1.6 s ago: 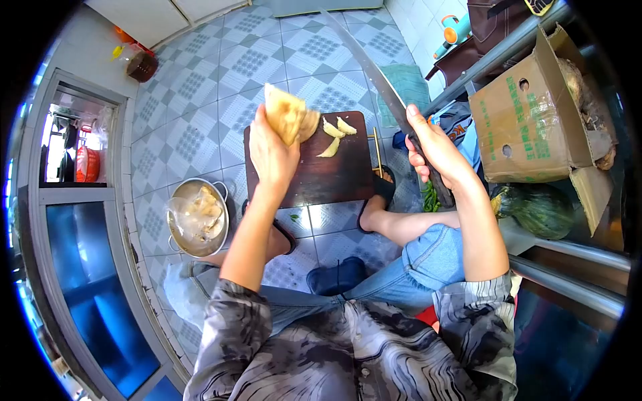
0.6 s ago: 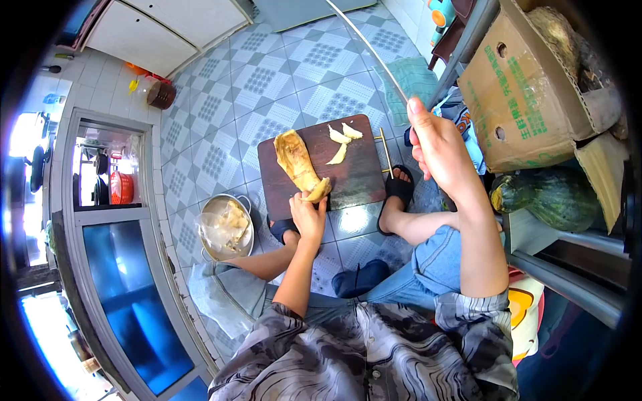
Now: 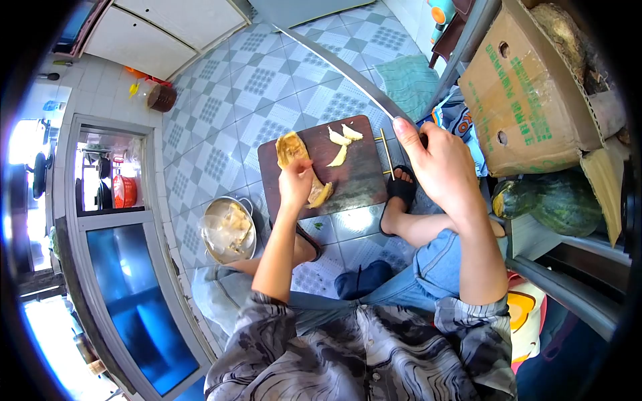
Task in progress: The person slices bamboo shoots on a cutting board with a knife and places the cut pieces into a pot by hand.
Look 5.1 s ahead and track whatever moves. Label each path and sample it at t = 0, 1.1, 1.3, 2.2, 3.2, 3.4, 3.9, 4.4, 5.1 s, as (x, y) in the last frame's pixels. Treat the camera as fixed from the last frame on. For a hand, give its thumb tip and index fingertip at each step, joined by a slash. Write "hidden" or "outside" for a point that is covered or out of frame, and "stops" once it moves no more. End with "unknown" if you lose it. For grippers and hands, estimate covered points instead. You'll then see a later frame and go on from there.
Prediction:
long kitchen knife: (373, 93) (365, 94) (364, 94) (339, 117) (328, 112) (324, 116) (335, 127) (315, 121) (334, 107)
large bamboo shoot: (301, 170) (299, 173) (299, 173) (299, 173) (299, 173) (299, 173) (299, 173) (301, 171) (317, 168)
bunch of small bamboo slices: (342, 140) (349, 135) (353, 134) (184, 212) (218, 226) (225, 229) (230, 228) stops
left hand: (307, 172)/(307, 164) (339, 151)/(338, 146) (348, 138)/(350, 135) (187, 217)/(184, 217) (220, 221)/(213, 225) (232, 226)/(225, 228) (208, 222)/(203, 217) (309, 208)/(318, 182) (349, 166)/(344, 156)

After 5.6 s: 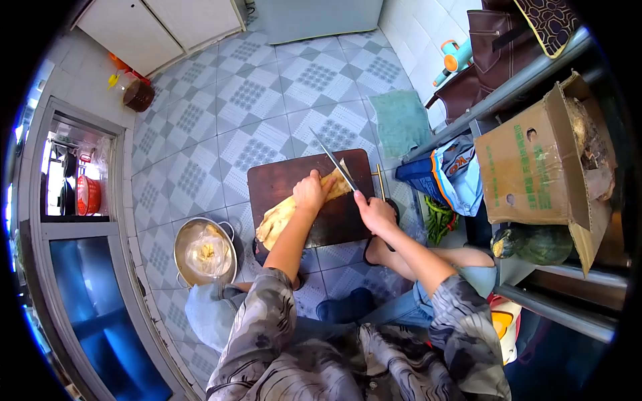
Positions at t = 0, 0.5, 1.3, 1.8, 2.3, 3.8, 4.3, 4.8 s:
long kitchen knife: (339, 168) (336, 173) (339, 179) (333, 179) (330, 177) (325, 170) (325, 169) (320, 166)
large bamboo shoot: (299, 205) (308, 206) (322, 203) (313, 202) (309, 201) (312, 195) stops
left hand: (334, 179)/(317, 180) (340, 192)/(326, 174) (336, 194)/(325, 178) (320, 193)/(312, 173) (317, 196)/(312, 171) (317, 202)/(314, 171) (318, 205)/(313, 174) (320, 210)/(314, 177)
right hand: (357, 192)/(368, 210) (348, 198)/(366, 205) (355, 200)/(374, 207) (347, 199)/(363, 207) (344, 198)/(362, 207) (340, 190)/(358, 200) (339, 190)/(355, 200) (336, 186)/(352, 196)

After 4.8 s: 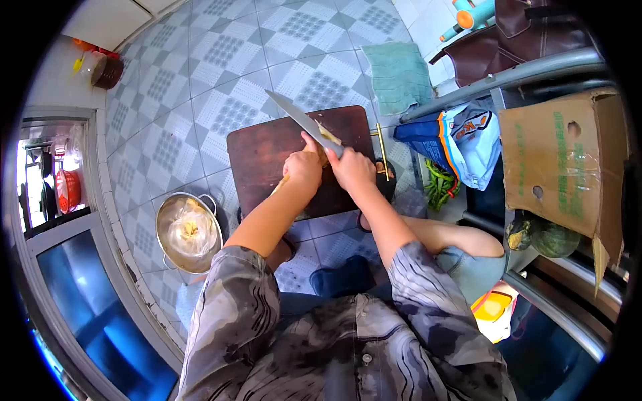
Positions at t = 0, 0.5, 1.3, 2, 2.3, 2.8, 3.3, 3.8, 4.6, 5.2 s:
long kitchen knife: (309, 126) (310, 128) (345, 144) (301, 129) (334, 157) (333, 155) (331, 152) (320, 139) stops
left hand: (310, 177)/(302, 139) (310, 177)/(302, 135) (310, 158)/(300, 140) (311, 164)/(300, 154) (312, 162)/(302, 145) (309, 163)/(302, 138) (309, 166)/(300, 143) (306, 171)/(294, 137) stops
right hand: (328, 149)/(347, 160) (330, 153)/(352, 160) (358, 168)/(362, 186) (317, 155)/(340, 164) (350, 185)/(369, 195) (350, 181)/(369, 191) (348, 178)/(367, 189) (337, 162)/(357, 170) (334, 158)/(357, 165) (338, 161)/(359, 170)

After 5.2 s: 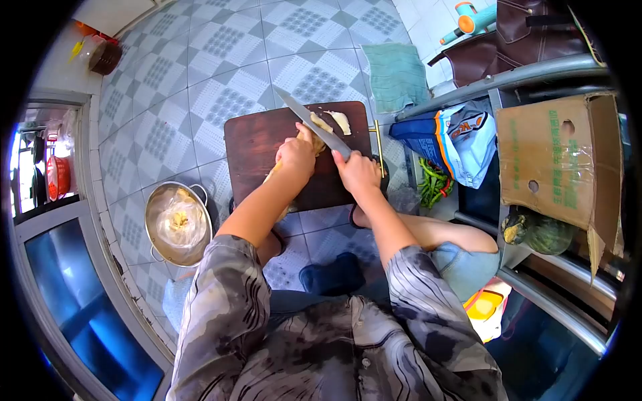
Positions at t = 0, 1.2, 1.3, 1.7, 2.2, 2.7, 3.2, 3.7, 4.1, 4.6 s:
long kitchen knife: (318, 127) (318, 147) (316, 146) (312, 140) (310, 133) (311, 132) (310, 130) (310, 127) (299, 118) (312, 128)
left hand: (303, 164)/(295, 125) (303, 153)/(295, 149) (303, 153)/(294, 149) (302, 161)/(295, 148) (301, 163)/(297, 142) (302, 163)/(297, 142) (305, 168)/(300, 136) (303, 166)/(297, 137) (305, 167)/(300, 128) (306, 168)/(302, 125)
right hand: (335, 153)/(355, 164) (336, 176)/(354, 186) (334, 173)/(352, 185) (330, 167)/(346, 181) (327, 159)/(344, 172) (325, 157)/(345, 168) (327, 154)/(348, 165) (327, 154)/(348, 162) (316, 142)/(338, 151) (330, 149)/(352, 159)

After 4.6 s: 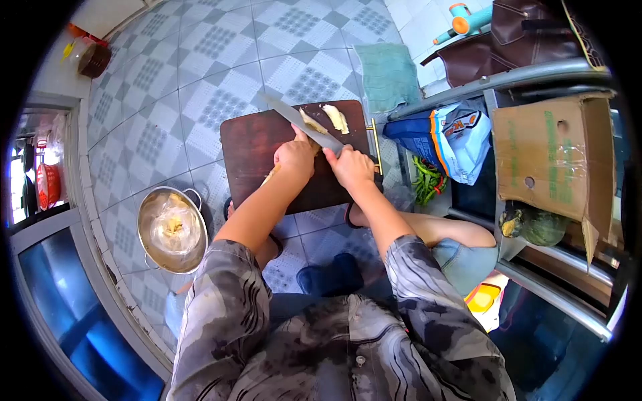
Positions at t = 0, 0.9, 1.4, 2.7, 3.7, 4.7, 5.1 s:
long kitchen knife: (309, 128) (335, 149) (350, 126) (460, 86) (449, 85) (407, 88) (404, 89)
large bamboo shoot: (291, 157) (276, 164) (271, 181) (284, 187) stops
bunch of pale bamboo strips: (335, 117) (335, 117) (335, 117) hidden (359, 138) outside (88, 302)
left hand: (303, 169)/(298, 125) (287, 159)/(273, 121) (296, 148)/(282, 116) (343, 125)/(346, 115) (360, 131)/(361, 129) outside (85, 291)/(86, 283)
right hand: (327, 150)/(349, 159) (351, 180)/(367, 191) (368, 158)/(367, 182) (480, 143)/(479, 162) (471, 143)/(473, 146) (436, 143)/(448, 145) (436, 139)/(444, 147)

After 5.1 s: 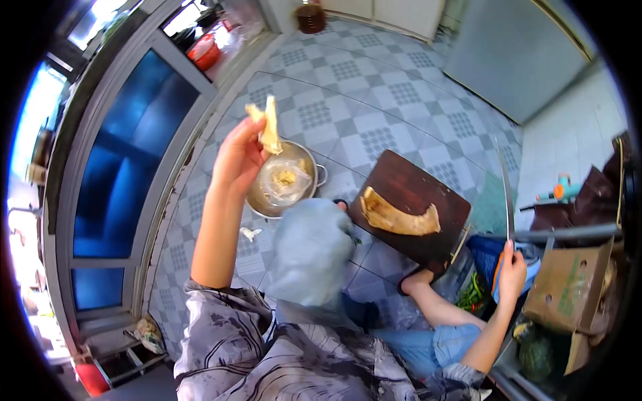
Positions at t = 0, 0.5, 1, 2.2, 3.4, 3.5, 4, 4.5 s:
long kitchen knife: (508, 206) (486, 201) (471, 181) hidden (462, 198) (466, 202) (480, 232) (466, 237)
large bamboo shoot: (399, 221) (399, 221) (399, 221) (399, 221) (399, 221) (399, 221) (410, 205) (423, 208)
bunch of pale bamboo strips: (268, 124) (283, 177) (282, 174) hidden (288, 177) stops
left hand: (258, 121)/(263, 119) (282, 178)/(281, 174) (276, 169)/(277, 159) (407, 167)/(407, 156) (376, 246)/(388, 242) (383, 245)/(396, 237) (409, 219)/(426, 208) (417, 211)/(429, 195)
right hand: (509, 242)/(508, 257) (493, 230)/(489, 251) (481, 213)/(483, 233) (441, 10)/(462, 22) (456, 222)/(458, 232) (457, 227)/(457, 235) (462, 249)/(457, 254) (457, 254)/(452, 261)

